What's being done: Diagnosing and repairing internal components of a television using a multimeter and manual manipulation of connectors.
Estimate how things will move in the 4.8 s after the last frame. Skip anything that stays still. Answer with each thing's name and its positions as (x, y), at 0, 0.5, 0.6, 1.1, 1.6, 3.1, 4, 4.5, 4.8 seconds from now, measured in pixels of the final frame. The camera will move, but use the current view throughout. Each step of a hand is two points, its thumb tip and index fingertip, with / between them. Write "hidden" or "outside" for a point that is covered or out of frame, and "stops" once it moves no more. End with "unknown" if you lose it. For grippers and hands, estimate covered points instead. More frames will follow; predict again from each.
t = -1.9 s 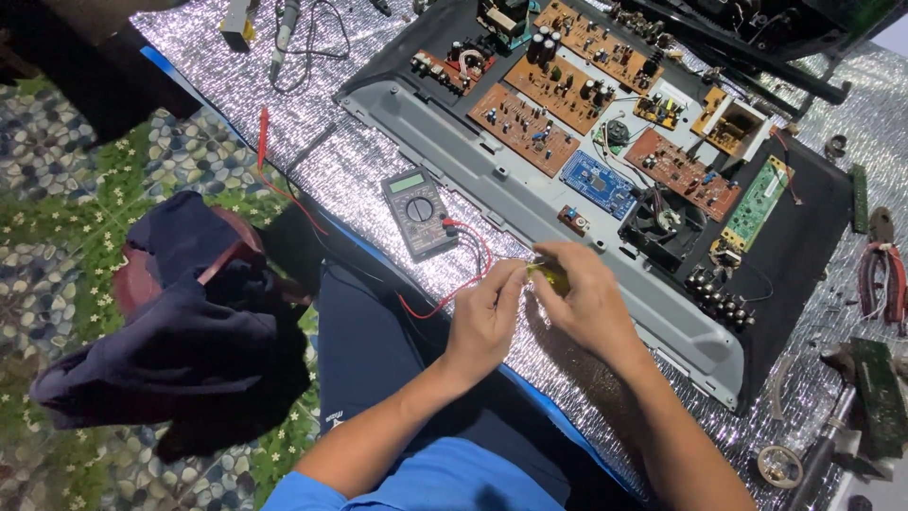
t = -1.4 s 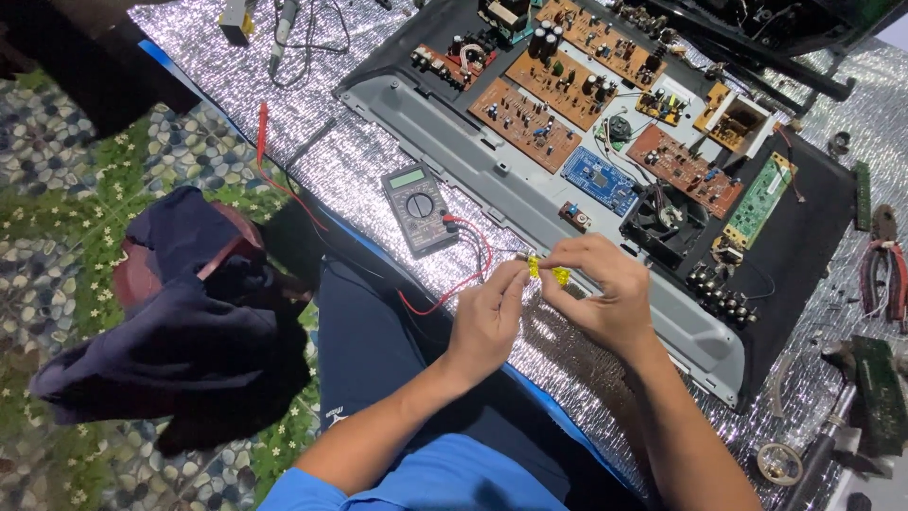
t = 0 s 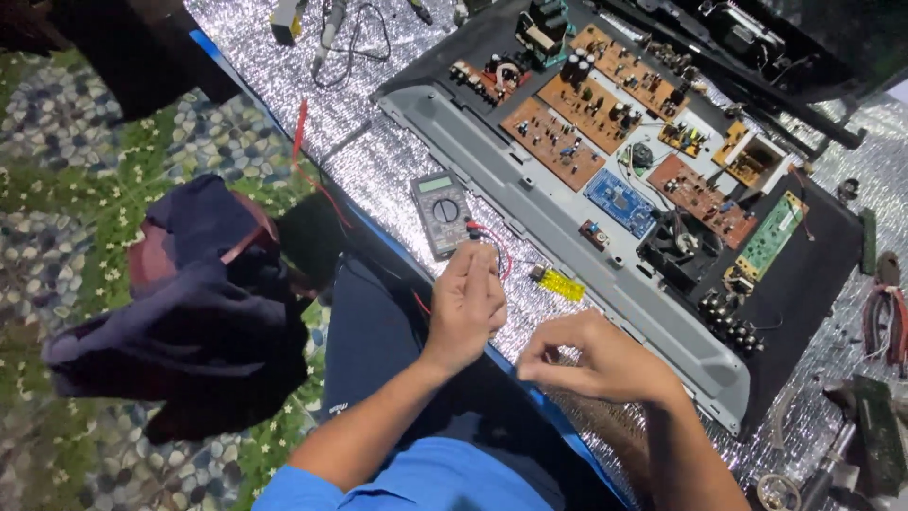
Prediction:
yellow lighter: (558, 284) (558, 284) (558, 284) (558, 284) (558, 284) (558, 284) (560, 276) (579, 288) (565, 296)
short thin white wire: (492, 250) (529, 266) (533, 269) (521, 265) (506, 298) (547, 293) (525, 279) stops
left hand: (479, 255)/(497, 273) (509, 273)/(524, 292) (513, 274)/(528, 295) (506, 268)/(523, 287) (469, 241)/(484, 253) (551, 315)/(555, 292) (512, 285)/(523, 304) stops
right hand: (518, 372)/(528, 379) (547, 285)/(555, 255) (551, 282)/(555, 262) (588, 263)/(582, 259) (506, 313)/(508, 294) (552, 296)/(552, 296) (551, 273)/(552, 259) (537, 293)/(542, 266) (524, 296)/(524, 282)

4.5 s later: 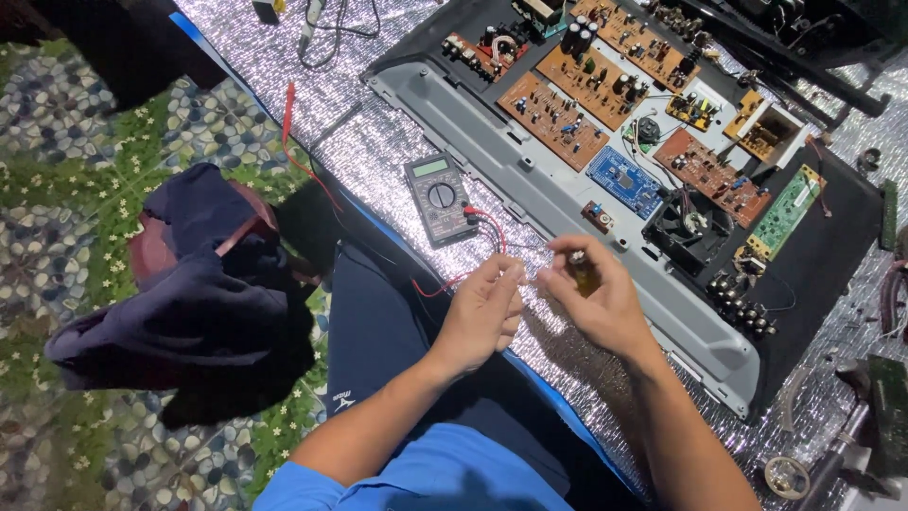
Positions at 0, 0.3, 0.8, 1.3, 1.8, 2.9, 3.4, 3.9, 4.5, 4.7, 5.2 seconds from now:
yellow lighter: (582, 273) (567, 282) (569, 285) (574, 284) (562, 275) (573, 262) (558, 287) (556, 292) (562, 290) (561, 291) (558, 283)
left hand: (513, 267)/(526, 284) (510, 265)/(525, 283) (517, 273)/(530, 288) (532, 283)/(542, 295) (520, 270)/(533, 286) (514, 273)/(526, 286) (513, 265)/(523, 283) (526, 271)/(535, 286) (530, 276)/(540, 289) (528, 279)/(537, 290) (526, 274)/(535, 282)
right hand: (538, 278)/(544, 250) (524, 282)/(524, 267) (532, 279)/(530, 277) (540, 279)/(541, 279) (555, 264)/(535, 236) (563, 266)/(550, 237) (560, 257)/(544, 296) (573, 268)/(544, 290) (572, 269)/(548, 293) (566, 268)/(542, 291) (568, 259)/(563, 230)

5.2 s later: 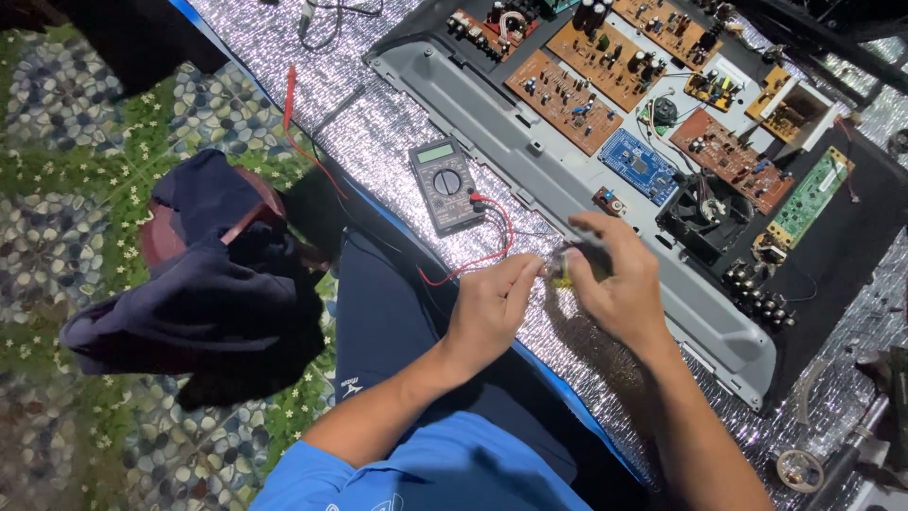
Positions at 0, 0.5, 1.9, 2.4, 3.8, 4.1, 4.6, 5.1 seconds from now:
short thin white wire: (546, 263) (545, 264) (502, 248) (510, 260) (526, 274) (533, 282) (563, 262) (576, 248)
left hand: (533, 265)/(542, 273) (533, 266)/(538, 285) (493, 250)/(503, 270) (497, 258)/(506, 281) (516, 279)/(521, 300) (531, 286)/(538, 301) (512, 295)/(524, 303) (494, 288)/(501, 299)
right hand: (577, 249)/(572, 219) (548, 269)/(547, 262) (535, 331)/(546, 338) (522, 328)/(529, 334) (570, 264)/(575, 239) (545, 286)/(537, 287) (604, 267)/(607, 259) (633, 256)/(627, 252)

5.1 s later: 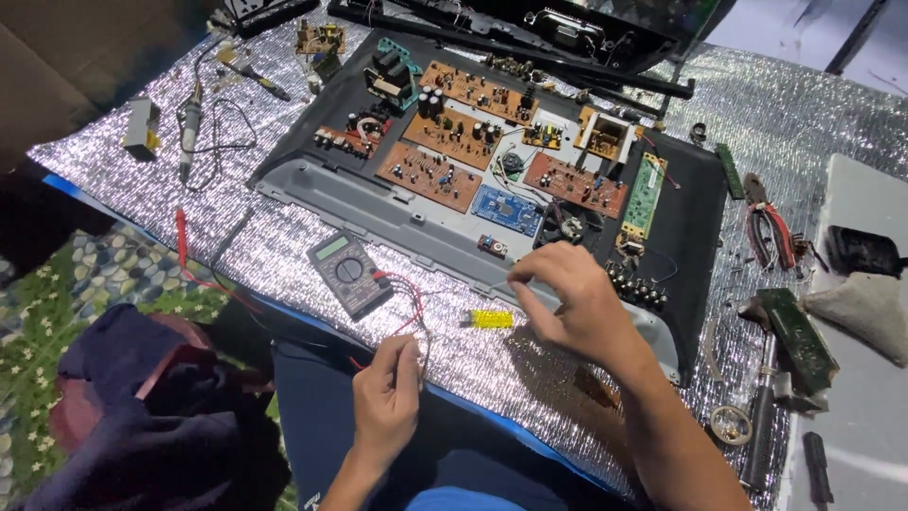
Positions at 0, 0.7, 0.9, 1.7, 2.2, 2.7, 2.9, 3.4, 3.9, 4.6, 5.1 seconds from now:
short thin white wire: (468, 294) (452, 344) (445, 351) (444, 300) (483, 199) (440, 36) (434, 19) (380, 52) (373, 66) (374, 67) (401, 24)
left hand: (411, 352)/(423, 359) (437, 364)/(442, 385) (438, 365)/(438, 387) (375, 367)/(374, 397) (278, 380)/(285, 391) (324, 376)/(280, 380) stops
right hand: (513, 286)/(507, 284) (458, 348)/(459, 342) (457, 354)/(445, 346) (493, 312)/(483, 300) (508, 218)/(503, 205) (468, 30)/(461, 37) (471, 13)/(455, 13) (376, 49)/(399, 64) (368, 71)/(385, 73) (372, 75)/(383, 68) (412, 11)/(410, 27)

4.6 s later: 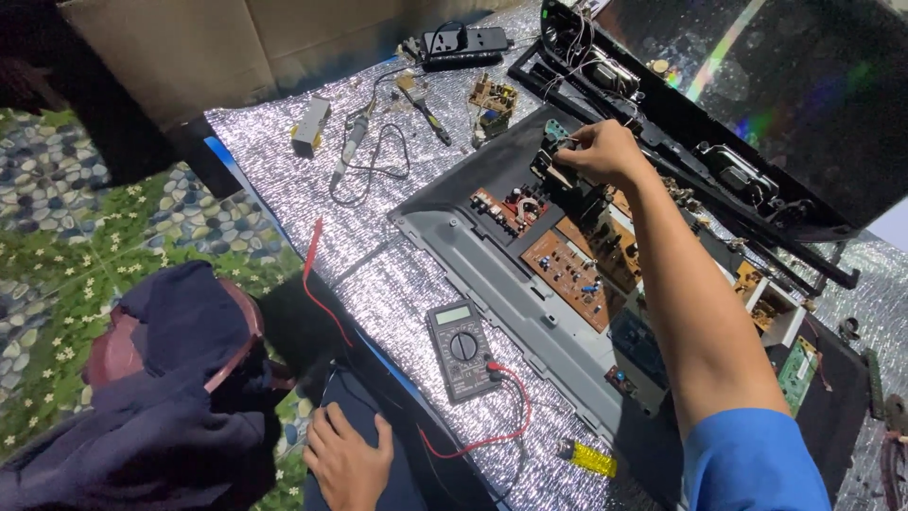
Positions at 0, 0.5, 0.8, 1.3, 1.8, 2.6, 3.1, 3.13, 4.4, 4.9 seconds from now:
short thin white wire: (556, 150) (606, 125) (649, 132) (665, 147) (660, 159) (628, 140) (599, 135) (599, 135) (643, 222) (634, 252)
right hand: (553, 158)/(563, 153) (625, 119)/(611, 129) (671, 134)/(655, 137) (686, 155)/(682, 153) (678, 166)/(681, 169) (644, 144)/(647, 141) (620, 136)/(619, 134) (619, 136)/(618, 135) (656, 227)/(660, 221) (645, 259)/(647, 254)

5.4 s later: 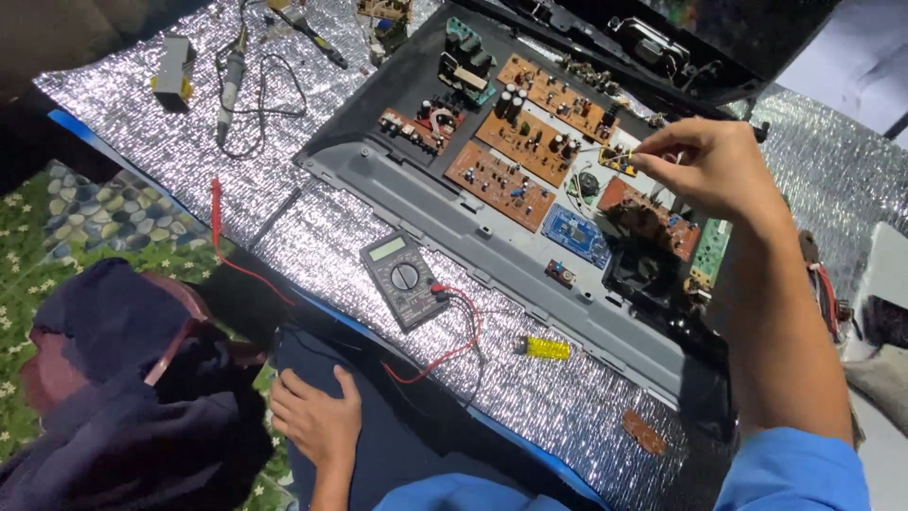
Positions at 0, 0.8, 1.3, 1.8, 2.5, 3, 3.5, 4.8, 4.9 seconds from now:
short thin white wire: (609, 148) (607, 176) (583, 169) (569, 171) (587, 155) (643, 155) (656, 183) (575, 176) (570, 181)
right hand: (636, 162)/(638, 156) (623, 187)/(623, 183) (588, 169)/(588, 165) (576, 168)/(576, 165) (613, 154)/(616, 155) (671, 165)/(679, 164) (676, 182)/(682, 178) (572, 187)/(574, 187) (567, 193)/(572, 191)

